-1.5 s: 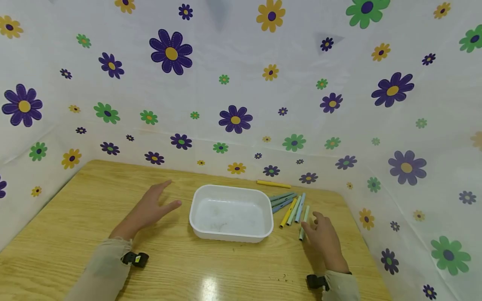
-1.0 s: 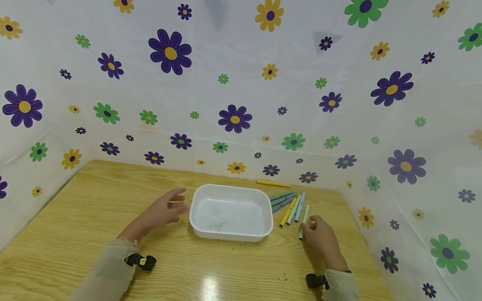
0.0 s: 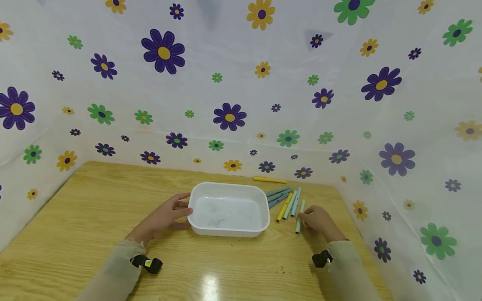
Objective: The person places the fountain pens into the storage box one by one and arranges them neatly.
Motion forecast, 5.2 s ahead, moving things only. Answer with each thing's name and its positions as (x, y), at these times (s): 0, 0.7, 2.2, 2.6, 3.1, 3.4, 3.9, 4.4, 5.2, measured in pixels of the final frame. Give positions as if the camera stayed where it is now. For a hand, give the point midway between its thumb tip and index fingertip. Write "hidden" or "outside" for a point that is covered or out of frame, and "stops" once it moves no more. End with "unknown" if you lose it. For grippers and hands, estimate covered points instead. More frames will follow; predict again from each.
pale green fountain pen: (300, 217) (303, 218) (301, 218) (301, 217) (300, 215) (302, 217) (304, 221) (310, 208) (311, 201)
right hand: (300, 216) (301, 217) (298, 219) (300, 217) (301, 220) (301, 220) (303, 223) (309, 204) (310, 193)

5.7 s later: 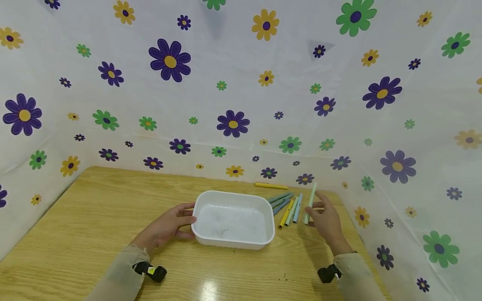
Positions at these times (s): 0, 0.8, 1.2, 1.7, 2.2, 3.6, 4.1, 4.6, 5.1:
pale green fountain pen: (310, 203) (290, 201) (262, 199) (226, 210) (214, 218) (208, 219) stops
right hand: (310, 196) (290, 194) (262, 193) (226, 205) (216, 217) (210, 221) (238, 207) (302, 205) (298, 211)

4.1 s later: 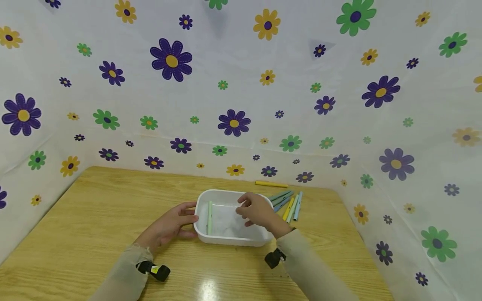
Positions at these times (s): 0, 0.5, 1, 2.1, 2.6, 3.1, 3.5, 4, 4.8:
light blue fountain pen: (298, 206) (298, 206) (298, 206) (303, 216) (300, 218) (301, 223) (301, 225) (300, 229) (300, 216)
right hand: (239, 205) (302, 203) (298, 209) (305, 216) (300, 219) (300, 224) (300, 226) (299, 229) (299, 210)

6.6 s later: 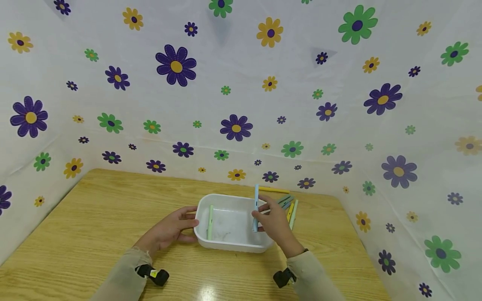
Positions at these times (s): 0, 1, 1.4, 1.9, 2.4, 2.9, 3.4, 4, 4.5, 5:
light blue fountain pen: (256, 208) (224, 222) (218, 223) stops
right hand: (256, 202) (225, 219) (219, 220) (218, 220) (218, 220) (240, 199) (297, 201) (296, 213) (292, 216) (294, 219)

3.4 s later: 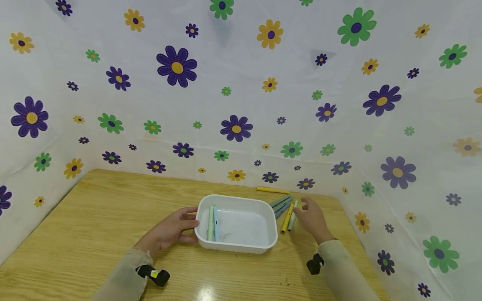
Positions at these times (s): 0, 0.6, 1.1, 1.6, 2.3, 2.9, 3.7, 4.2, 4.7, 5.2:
pale green fountain pen: (293, 216) (293, 215) (292, 215) (293, 217) (306, 227) (308, 229) (302, 226) (302, 226) (303, 230) (304, 233)
right hand: (296, 202) (295, 214) (292, 217) (293, 219) (306, 229) (311, 233) (301, 227) stops

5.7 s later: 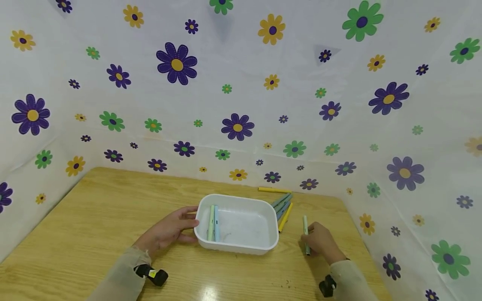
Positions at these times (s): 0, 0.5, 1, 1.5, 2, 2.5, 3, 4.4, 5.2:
pale green fountain pen: (306, 235) (306, 238) (306, 235) (306, 225) (306, 215) (308, 211) (305, 210) (270, 207) (234, 221)
right hand: (305, 232) (305, 239) (303, 233) (305, 220) (306, 209) (307, 204) (305, 203) (271, 201) (235, 215)

